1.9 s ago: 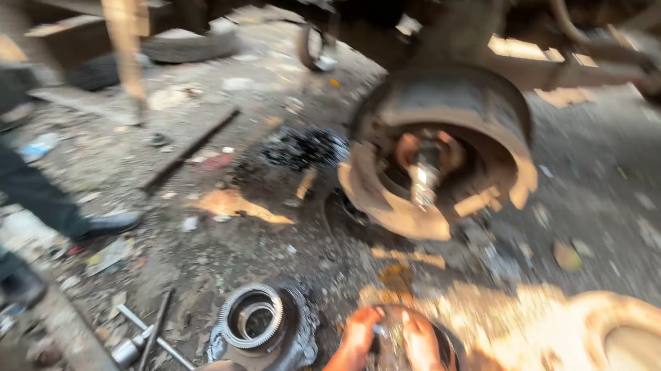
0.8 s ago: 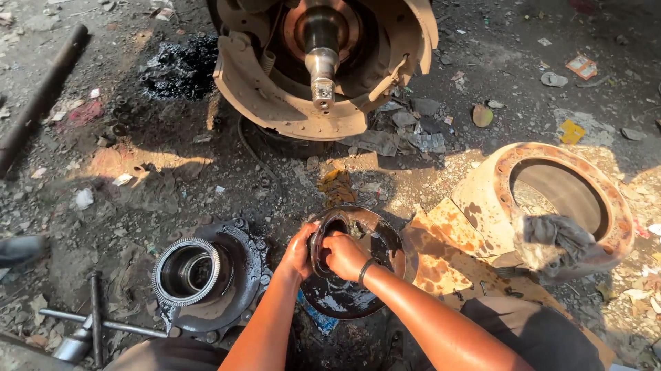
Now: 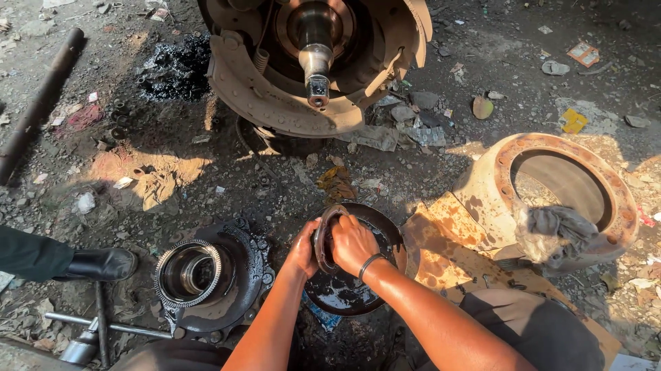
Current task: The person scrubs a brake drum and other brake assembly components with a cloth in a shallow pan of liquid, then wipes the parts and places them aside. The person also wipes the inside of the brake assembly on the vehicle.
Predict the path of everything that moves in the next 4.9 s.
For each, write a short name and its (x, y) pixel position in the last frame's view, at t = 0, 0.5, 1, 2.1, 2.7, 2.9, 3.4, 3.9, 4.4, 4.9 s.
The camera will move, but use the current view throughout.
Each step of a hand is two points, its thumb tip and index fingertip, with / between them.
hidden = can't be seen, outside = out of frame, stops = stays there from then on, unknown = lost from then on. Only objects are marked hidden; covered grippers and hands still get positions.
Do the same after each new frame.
black metal hub cap: (327, 237) (317, 231) (316, 235) (323, 233) (324, 233) (323, 235) (319, 227) (330, 233) (321, 225) (317, 225)
small red cloth: hidden (332, 217) (313, 245) (324, 242) (329, 222) (333, 224) (324, 226) (337, 217) (349, 208) (353, 211)
left hand: (317, 218)/(329, 221) (297, 216)/(313, 212) (299, 221)/(317, 224) (309, 215)/(324, 221) (306, 215)/(319, 213) (315, 213)/(324, 212) (302, 210)/(315, 206) (318, 216)/(328, 214) (297, 209)/(314, 206) (292, 210)/(308, 206)
right hand: (339, 241)/(340, 235) (338, 213)/(337, 218) (326, 256)/(314, 250) (327, 238)/(322, 234) (341, 251)/(326, 222) (337, 257)/(335, 242) (328, 229)/(319, 209) (332, 250)/(337, 246) (359, 194)/(347, 199) (354, 196)/(349, 199)

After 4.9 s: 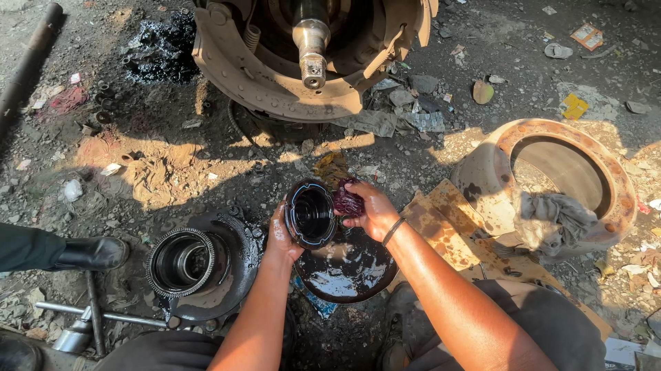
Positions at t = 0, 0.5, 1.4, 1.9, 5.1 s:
black metal hub cap: (311, 213) (321, 221) (324, 217) (322, 226) hidden
small red cloth: (348, 200) (349, 235) (366, 226) (349, 207) hidden
left hand: (284, 199)/(302, 194) (323, 205)/(306, 193) (302, 200)/(300, 198) (308, 204)/(314, 212) unknown
right hand: (349, 184)/(345, 187) (328, 209)/(331, 214) (353, 204)/(351, 195) (358, 189)/(362, 184) unknown

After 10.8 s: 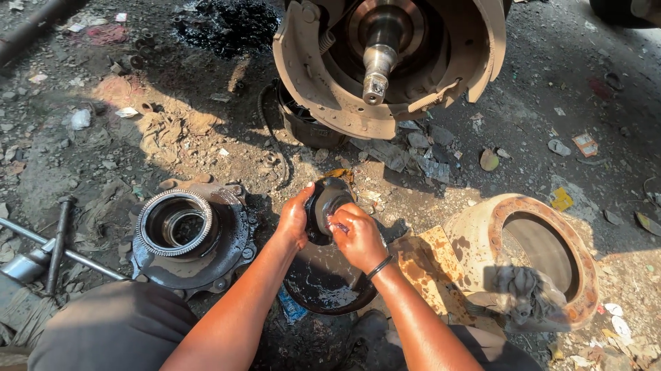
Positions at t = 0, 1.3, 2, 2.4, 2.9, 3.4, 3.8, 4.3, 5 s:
black metal hub cap: (327, 209) (338, 209) (339, 217) (329, 201) (332, 201) (338, 209) (329, 209) (332, 207) (334, 210)
small red cloth: (336, 227) (352, 221) (355, 215) hidden hidden hidden hidden hidden hidden
left hand: (310, 183)/(325, 193) (325, 187)/(339, 200) (327, 186)/(342, 197) (300, 177)/(318, 184) (312, 178)/(328, 185) (314, 184)/(322, 188) (311, 185)/(328, 192) (305, 184)/(318, 190) (320, 186)/(330, 193)
right hand: (331, 227)/(330, 221) (351, 214)/(352, 213) (350, 211)/(352, 208) (339, 223)/(341, 222) (345, 210)/(347, 209) (352, 207)/(353, 206) (349, 210)/(351, 211) (350, 213)/(351, 212) (345, 211)/(347, 210)

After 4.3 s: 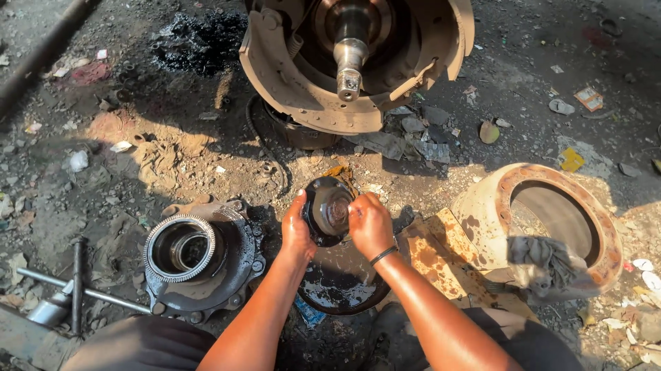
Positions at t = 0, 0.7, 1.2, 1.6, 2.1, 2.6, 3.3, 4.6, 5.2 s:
small red cloth: hidden hidden hidden hidden hidden (333, 256) (345, 240) (335, 211) (350, 208)
left hand: (298, 192)/(313, 196) (312, 192)/(326, 197) (313, 194)/(329, 204) (298, 189)/(314, 195) (302, 189)/(320, 196) (301, 187)/(310, 197) (296, 186)/(309, 188) (299, 189)/(315, 195) (311, 192)/(329, 199)
right hand: (346, 214)/(346, 214) (340, 214)/(341, 213) (343, 219)/(343, 218) (343, 225)/(342, 226) (342, 223)/(343, 226) (339, 220)/(341, 221) (341, 213)/(341, 215) (341, 209)/(351, 189) (347, 206)/(355, 194)

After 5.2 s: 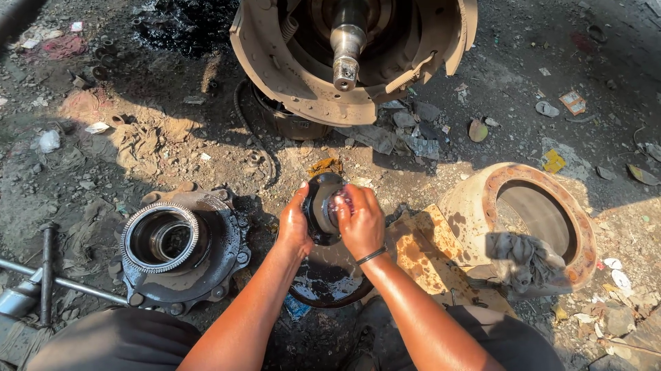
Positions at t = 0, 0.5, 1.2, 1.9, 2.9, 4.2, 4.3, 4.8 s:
black metal hub cap: (324, 208) (316, 201) (322, 208) (314, 206) (309, 197) (336, 234) (336, 234) (364, 218)
small red cloth: (342, 203) (353, 196) (329, 210) (338, 201) (320, 225) (350, 270) stops
left hand: (302, 185)/(320, 193) (288, 177)/(292, 190) (296, 177)/(323, 188) (280, 174)/(300, 185) (273, 177)/(289, 186) (325, 260)/(332, 250) (323, 261)/(331, 251) (350, 258)/(349, 235)
right hand: (339, 200)/(348, 188) (342, 197)/(352, 183) (326, 210)/(329, 194) (330, 206)/(337, 189) (320, 224)/(323, 220) (352, 263)/(353, 268) (355, 249)/(352, 256) (374, 210)/(385, 211)

